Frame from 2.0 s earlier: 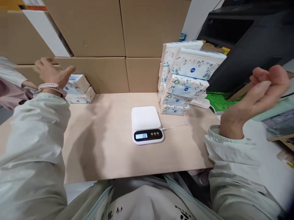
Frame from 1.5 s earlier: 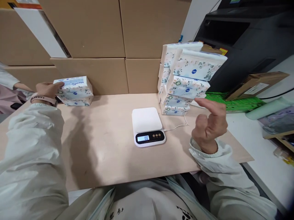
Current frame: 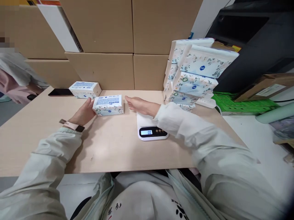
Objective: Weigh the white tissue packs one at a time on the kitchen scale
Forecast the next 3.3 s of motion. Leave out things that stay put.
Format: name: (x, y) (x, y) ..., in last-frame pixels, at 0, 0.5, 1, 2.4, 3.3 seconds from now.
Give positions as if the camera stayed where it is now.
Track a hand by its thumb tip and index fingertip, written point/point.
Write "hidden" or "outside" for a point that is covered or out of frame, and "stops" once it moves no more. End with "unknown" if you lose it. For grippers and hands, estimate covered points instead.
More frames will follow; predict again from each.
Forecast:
white floral tissue pack: (122, 102) (145, 98) (211, 130) stops
right hand: (123, 96)/(120, 100) (171, 95)/(156, 94) (181, 107)/(171, 105) (183, 113)/(173, 107) (177, 115)/(170, 106)

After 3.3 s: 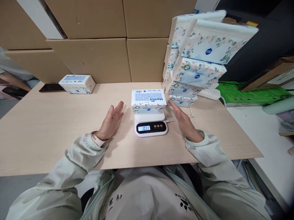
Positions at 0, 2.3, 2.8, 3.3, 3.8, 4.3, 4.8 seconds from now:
white floral tissue pack: (77, 84) hidden (101, 102) (105, 101) (149, 102) stops
right hand: (176, 110)/(169, 100) (224, 153)/(236, 144) (147, 137)/(141, 124) unknown

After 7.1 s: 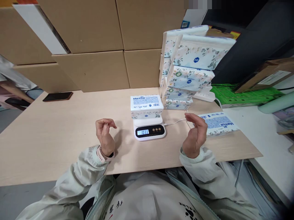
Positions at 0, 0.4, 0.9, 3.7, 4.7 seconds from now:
white floral tissue pack: (202, 53) (202, 53) (202, 53) (148, 108) (149, 108)
left hand: (107, 124)/(109, 123) (105, 120)/(106, 120) (100, 106)/(115, 105) unknown
right hand: (190, 127)/(187, 115) (195, 119)/(187, 109) (184, 106)/(167, 102) (164, 116)/(161, 108) (185, 112)/(176, 110)

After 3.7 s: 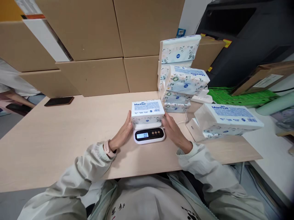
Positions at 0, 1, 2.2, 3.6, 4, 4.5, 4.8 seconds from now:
white floral tissue pack: (147, 112) (148, 111) (148, 111) (119, 121) (108, 134) (92, 100) (92, 100)
right hand: (163, 119)/(160, 112) (183, 115)/(174, 114) (181, 116)/(172, 113) (132, 148)/(137, 122) (127, 155)/(123, 139) (194, 95)/(207, 77) (210, 78)/(211, 76)

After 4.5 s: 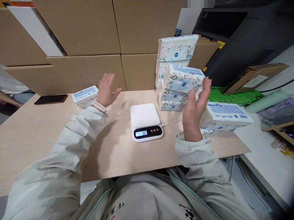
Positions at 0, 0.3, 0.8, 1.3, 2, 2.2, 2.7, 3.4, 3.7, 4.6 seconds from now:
white floral tissue pack: (185, 79) (184, 78) (146, 105) (145, 107) (145, 107) (145, 107) (145, 107) (145, 107) (145, 107) (118, 101)
right hand: (193, 92)/(205, 75) (206, 77)/(207, 75) (161, 110)/(160, 100) (177, 115)/(171, 108) (179, 114)/(172, 108) (178, 115)/(171, 108) (178, 114)/(171, 109) (179, 115)/(170, 110) (177, 114)/(169, 109) (134, 107)/(134, 92)

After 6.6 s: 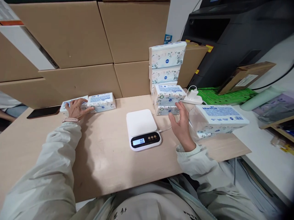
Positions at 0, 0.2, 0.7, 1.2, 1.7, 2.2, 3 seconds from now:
white floral tissue pack: (170, 95) (170, 95) (166, 96) (141, 114) stops
left hand: (93, 106)/(88, 103) (97, 94)/(95, 93) (151, 86)/(161, 87) (123, 122)/(126, 112) (107, 127)/(114, 118) (109, 129)/(117, 119) (110, 130)/(120, 120)
right hand: (170, 114)/(175, 103) (173, 107)/(183, 96) (179, 99)/(180, 95) (158, 120)/(156, 112) (171, 121)/(165, 116) (173, 122)/(165, 116) (172, 122)/(162, 115)

